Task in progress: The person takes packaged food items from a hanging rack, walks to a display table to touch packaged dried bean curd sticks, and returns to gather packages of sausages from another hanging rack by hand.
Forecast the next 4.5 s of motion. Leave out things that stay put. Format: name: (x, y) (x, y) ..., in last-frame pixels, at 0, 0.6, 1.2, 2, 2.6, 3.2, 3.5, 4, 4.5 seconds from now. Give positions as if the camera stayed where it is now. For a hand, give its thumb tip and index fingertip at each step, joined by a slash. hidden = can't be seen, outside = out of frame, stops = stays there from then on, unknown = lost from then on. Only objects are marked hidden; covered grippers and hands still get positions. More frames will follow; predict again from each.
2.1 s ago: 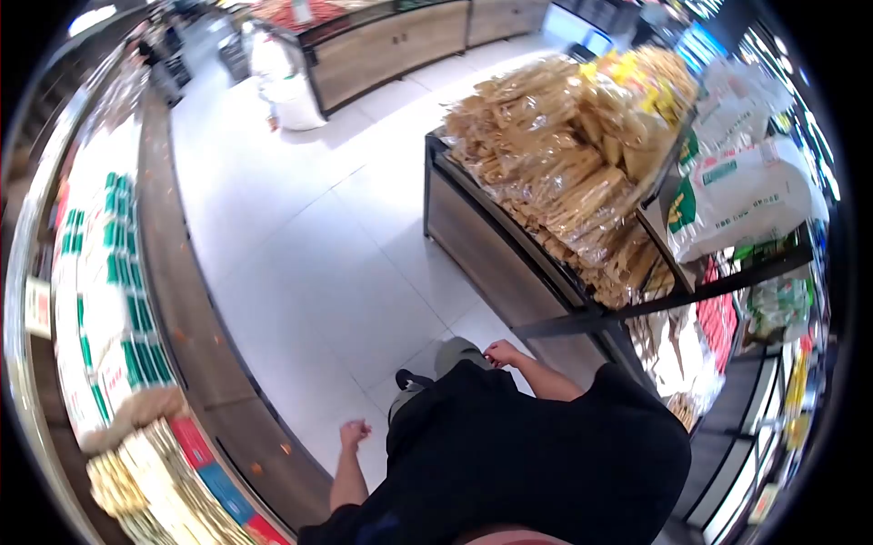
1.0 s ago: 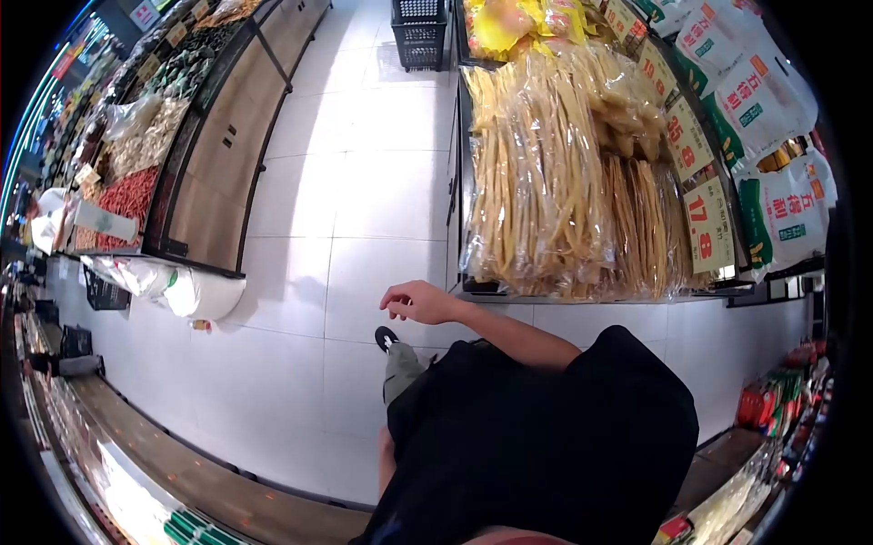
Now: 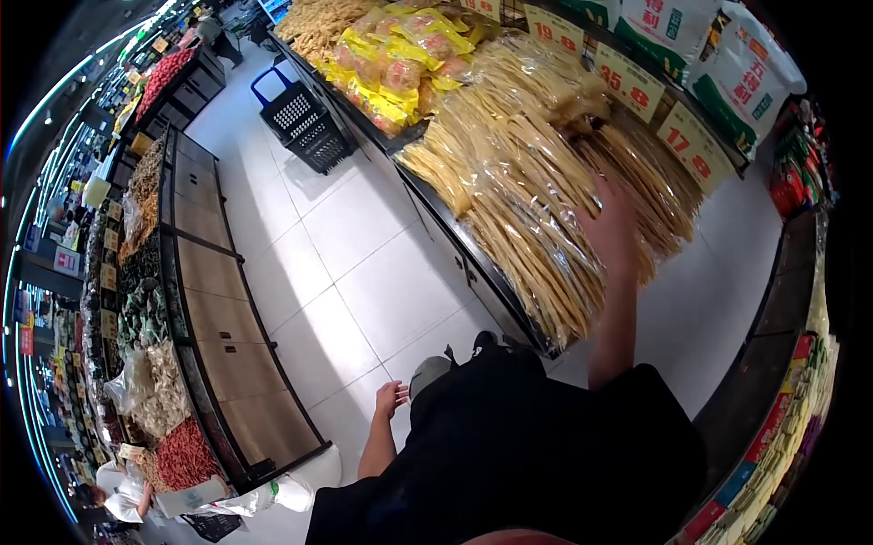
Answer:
clear pack of dried bean curd sticks: (557, 180) (574, 199) (621, 188) (653, 154) (652, 130) stops
clear pack of dried bean curd sticks: hidden hidden (580, 184) (580, 184) (580, 184) (587, 181) (630, 165) (631, 177) (632, 170)
left hand: (397, 384)/(401, 384) (398, 270)/(404, 273) (406, 245)/(412, 251) (393, 311)/(399, 314) (417, 276)/(423, 280) (417, 282)/(423, 285) stops
right hand: (584, 210)/(599, 177) (572, 201)/(591, 183) (624, 204)/(646, 191) (659, 164)/(662, 150) (572, 212)/(584, 182) (596, 207)/(603, 184) (645, 195)/(650, 179) (634, 194)/(641, 174) (583, 214)/(590, 182)

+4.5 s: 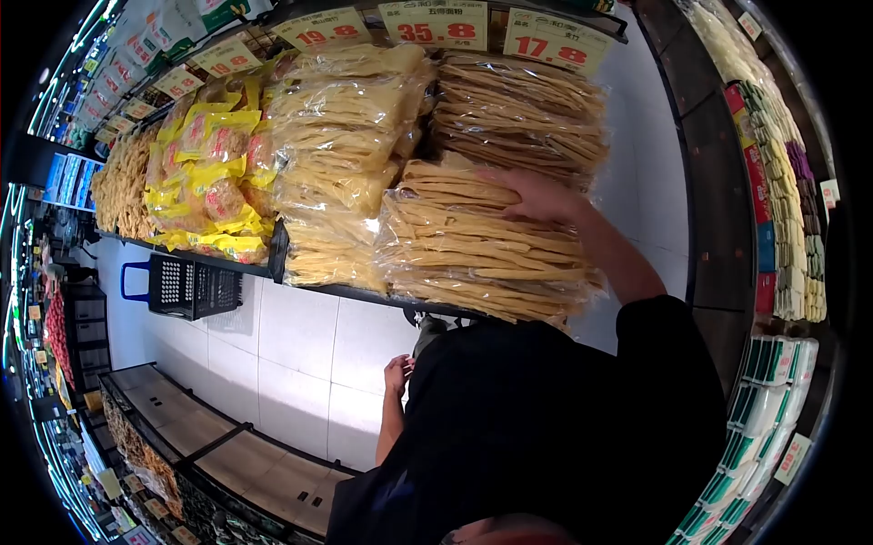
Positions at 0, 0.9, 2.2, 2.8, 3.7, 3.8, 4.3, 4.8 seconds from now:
clear pack of dried bean curd sticks: (488, 192) (519, 92) (518, 101) stops
clear pack of dried bean curd sticks: hidden (492, 214) (493, 177) (504, 158) stops
right hand: (503, 216)/(484, 175) (551, 115)/(541, 90) (523, 216)/(497, 167) (510, 174)/(488, 146) (488, 274)/(460, 230) (487, 272)/(465, 232) (484, 275)/(473, 234) (493, 271)/(480, 238)

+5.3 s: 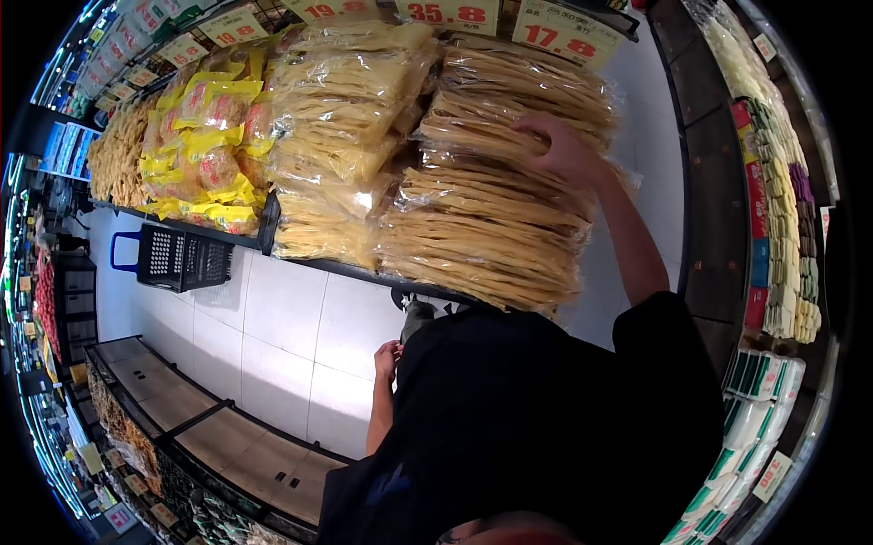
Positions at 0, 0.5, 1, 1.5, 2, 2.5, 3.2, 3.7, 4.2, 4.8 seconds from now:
clear pack of dried bean curd sticks: (491, 199) (491, 199) (489, 196) (509, 124) (516, 108) (515, 118) hidden hidden hidden hidden
clear pack of dried bean curd sticks: hidden hidden (476, 239) (476, 239) (476, 239) (469, 243) (527, 69) (523, 66) (528, 73) (528, 73)
clear pack of dried bean curd sticks: hidden hidden hidden hidden hidden hidden (485, 241) (485, 241) (474, 247) (480, 220)
right hand: (531, 161)/(516, 129) (507, 161)/(495, 130) (495, 218)/(487, 187) (543, 134)/(532, 123) (525, 113)/(514, 101) (484, 267)/(467, 224) (555, 76)/(544, 46) (537, 69)/(528, 49) (481, 286)/(461, 238) (507, 256)/(495, 225)

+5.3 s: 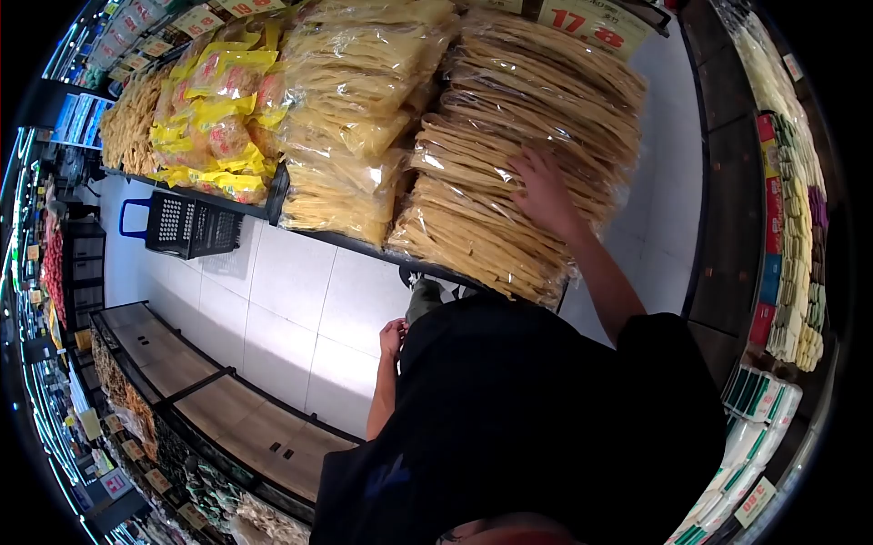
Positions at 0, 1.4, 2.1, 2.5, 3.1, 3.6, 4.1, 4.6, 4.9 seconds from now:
clear pack of dried bean curd sticks: (480, 234) (497, 157) (502, 160) (502, 160) (502, 160) (502, 160) hidden hidden hidden
left hand: (398, 322)/(404, 320) (399, 318)/(405, 316) (399, 321)/(405, 318) (399, 320)/(406, 318) (389, 324)/(394, 322) (346, 336)/(351, 333) (310, 355)/(317, 351) (275, 344)/(282, 343) (247, 342)/(254, 341)
right hand: (516, 194)/(511, 163) (538, 196)/(521, 148) (480, 273)/(468, 243) (474, 270)/(463, 249) (476, 504)/outside (176, 455)/(154, 463) (206, 280)/(211, 279) (245, 257)/(250, 260) (186, 241)/(187, 239)

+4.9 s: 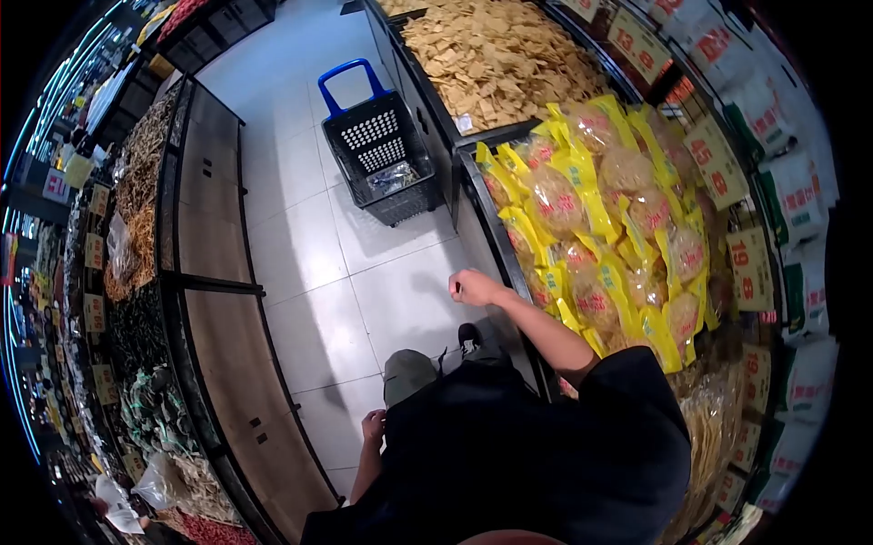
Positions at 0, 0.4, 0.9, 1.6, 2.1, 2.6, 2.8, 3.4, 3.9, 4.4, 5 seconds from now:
left hand: (381, 412)/(384, 412) (350, 380)/(351, 382) (252, 227)/(253, 230) (240, 169)/(241, 173) (248, 63)/(250, 65) (273, 42)/(275, 46) (285, 35)/(286, 38) outside outside outside outside
right hand: (455, 301)/(454, 296) (393, 250)/(403, 247) (359, 241)/(370, 246) (289, 71)/(290, 74) (294, 76)/(294, 79) (331, 12)/(331, 15) outside outside outside outside outside

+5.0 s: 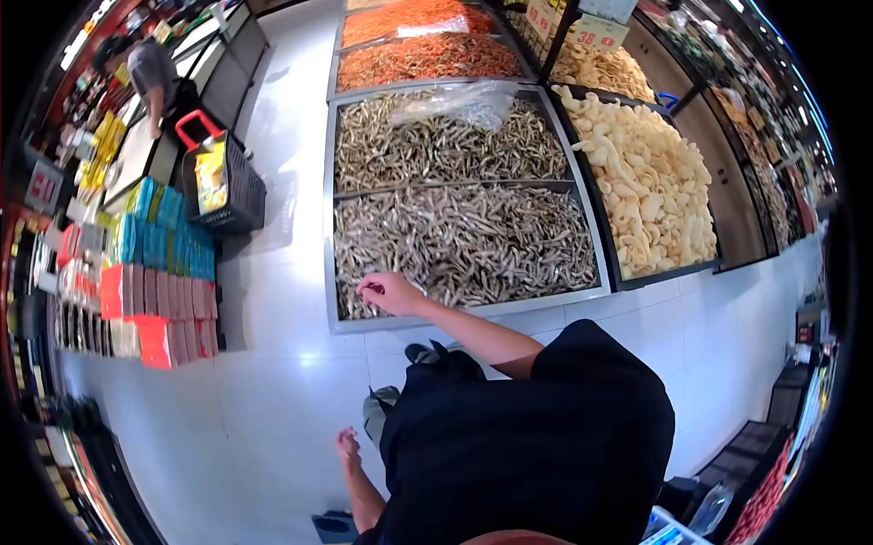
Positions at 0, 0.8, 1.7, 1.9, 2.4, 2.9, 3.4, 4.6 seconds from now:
red pack of dark sausage: hidden hidden hidden hidden outside outside outside (335, 51)
left hand: (348, 436)/(350, 430) (218, 296)/(222, 298) (253, 209)/(255, 212) (263, 158)/(266, 163) (301, 66)/(305, 69) (297, 94)/(300, 98) (320, 71)/(323, 75) outside
right hand: (367, 297)/(363, 297) (298, 235)/(302, 233) (405, 16)/(408, 16) outside outside outside outside (337, 59)/(347, 63)

